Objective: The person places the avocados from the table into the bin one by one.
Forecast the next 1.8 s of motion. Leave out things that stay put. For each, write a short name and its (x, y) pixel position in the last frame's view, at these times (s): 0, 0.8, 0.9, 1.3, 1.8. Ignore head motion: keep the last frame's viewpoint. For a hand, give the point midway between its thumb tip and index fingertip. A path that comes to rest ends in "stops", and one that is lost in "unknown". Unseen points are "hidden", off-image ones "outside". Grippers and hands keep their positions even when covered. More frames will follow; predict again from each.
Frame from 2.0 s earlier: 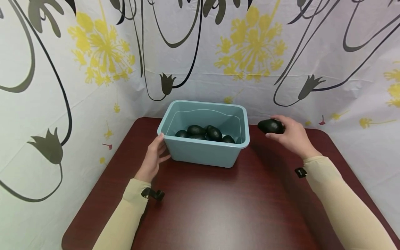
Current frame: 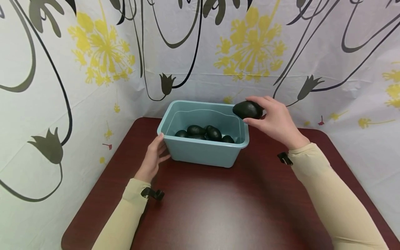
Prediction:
dark green avocado: (248, 110) (226, 109) (225, 111) (214, 131) (214, 131)
right hand: (248, 110) (226, 110) (225, 111) (224, 112) (230, 113)

